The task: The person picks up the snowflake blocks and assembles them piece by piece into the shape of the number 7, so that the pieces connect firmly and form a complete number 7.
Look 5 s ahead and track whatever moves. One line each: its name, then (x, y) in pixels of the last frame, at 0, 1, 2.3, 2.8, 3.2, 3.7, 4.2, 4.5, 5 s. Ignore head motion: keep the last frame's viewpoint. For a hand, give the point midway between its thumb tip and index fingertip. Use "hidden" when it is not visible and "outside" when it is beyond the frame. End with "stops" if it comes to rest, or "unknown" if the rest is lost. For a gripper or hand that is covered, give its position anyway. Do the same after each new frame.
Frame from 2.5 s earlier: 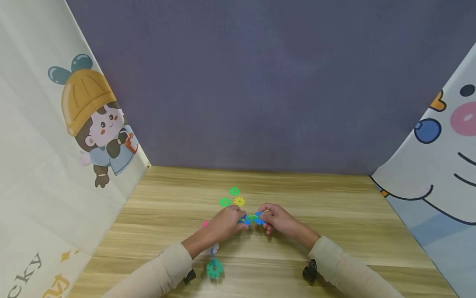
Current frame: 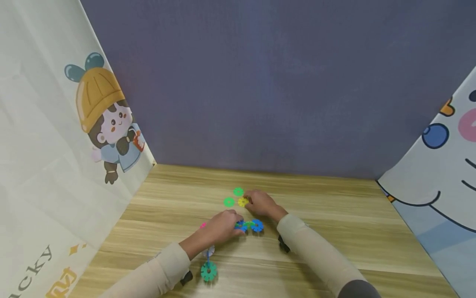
yellow snowflake block: (242, 202) (247, 200) (263, 214) (267, 220) (267, 219) (267, 217) (266, 216) (267, 217) (262, 219)
right hand: (246, 202) (250, 204) (266, 216) (270, 223) (269, 223) (268, 222) (267, 222) (268, 222) (263, 224)

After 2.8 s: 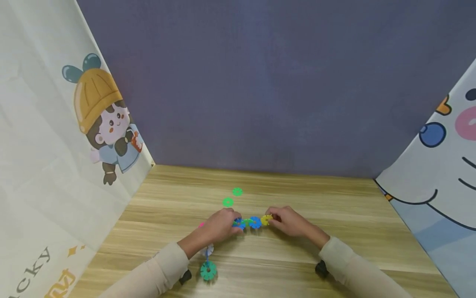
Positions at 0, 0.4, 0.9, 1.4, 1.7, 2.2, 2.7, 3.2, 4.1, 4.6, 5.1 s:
blue snowflake block: (255, 223) (256, 221) (257, 220) (256, 218) (257, 219) (253, 222) (249, 224) (246, 223) (243, 226) stops
yellow snowflake block: (266, 219) (266, 219) (266, 217) (265, 216) (266, 216) (261, 218) (256, 219) (253, 218) (249, 221) stops
right hand: (269, 223) (268, 223) (267, 222) (266, 221) (267, 222) (262, 224) (256, 224) (254, 223) (247, 209) (235, 204) (230, 201)

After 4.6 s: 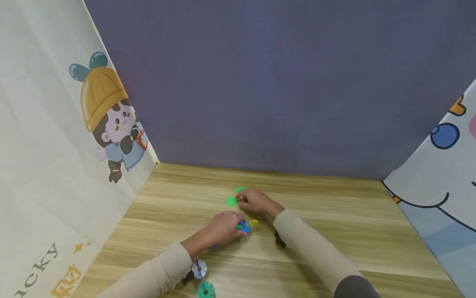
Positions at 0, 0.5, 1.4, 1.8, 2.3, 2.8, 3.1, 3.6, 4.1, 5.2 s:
light green snowflake block: (231, 201) (231, 201) (236, 201) (239, 202) (246, 206) (258, 212) (264, 216) (267, 218) (266, 220) (265, 225)
right hand: (239, 203) (234, 201) (240, 204) (242, 202) (249, 205) (260, 212) (267, 216) (270, 219) (269, 221) (269, 226)

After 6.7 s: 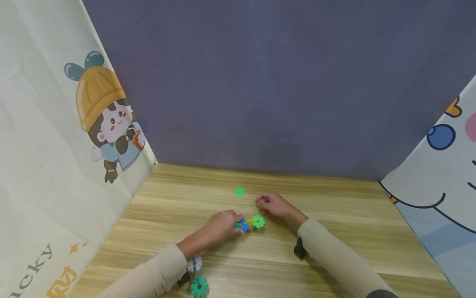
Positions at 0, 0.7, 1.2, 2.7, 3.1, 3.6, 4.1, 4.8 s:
green snowflake block: (239, 191) (239, 191) (239, 191) (243, 193) (245, 192) (247, 198) (255, 205) (268, 212)
right hand: (258, 204) (249, 196) (244, 192) (246, 195) (246, 193) (248, 201) (255, 209) (269, 217)

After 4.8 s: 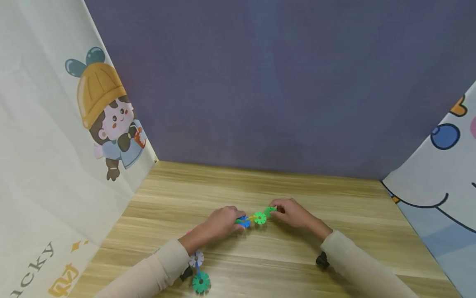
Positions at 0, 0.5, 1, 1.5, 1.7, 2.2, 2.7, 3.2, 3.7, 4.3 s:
multicolored snowflake block chain: (239, 222) (241, 223) (244, 223) (246, 223) (246, 223) (248, 222) (250, 221) (245, 217) (253, 208) (259, 207)
blue snowflake block: (245, 222) (248, 223) (250, 224) (251, 224) (252, 224) (254, 223) (256, 221) (261, 216) (269, 208) (276, 208)
yellow snowflake block: (251, 218) (255, 219) (258, 220) (259, 219) (260, 219) (261, 218) (263, 217) (270, 213) (279, 208) (285, 208)
light green snowflake block: (260, 218) (264, 219) (266, 220) (267, 221) (268, 220) (271, 219) (272, 219) (279, 215) (287, 211) (295, 212)
green snowflake block: (270, 211) (275, 216) (277, 217) (277, 218) (277, 217) (279, 216) (281, 215) (288, 212) (296, 210) (304, 212)
left hand: (247, 224) (250, 225) (252, 226) (253, 225) (254, 225) (256, 225) (257, 224) (250, 216) (236, 208) (231, 207)
right hand: (271, 215) (276, 222) (277, 224) (277, 225) (277, 224) (279, 223) (281, 221) (288, 218) (297, 215) (304, 216)

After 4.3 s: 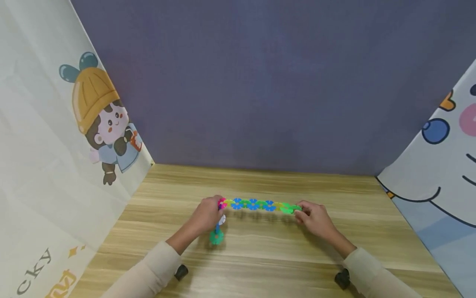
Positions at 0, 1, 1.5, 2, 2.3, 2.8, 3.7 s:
multicolored snowflake block chain: (253, 204) (257, 206) (261, 212) (267, 219) stops
blue snowflake block: (269, 205) (270, 214) (269, 226) (269, 236) stops
yellow snowflake block: (277, 204) (278, 217) (272, 233) (270, 242) stops
light green snowflake block: (287, 209) (286, 224) (276, 244) (269, 255) stops
green snowflake block: (296, 208) (295, 228) (281, 253) (272, 265) stops
left hand: (225, 206) (235, 194) (252, 190) (266, 194) (269, 194) (265, 194) (253, 184)
right hand: (297, 213) (296, 229) (281, 259) (272, 274) (270, 276) (272, 273) (274, 256)

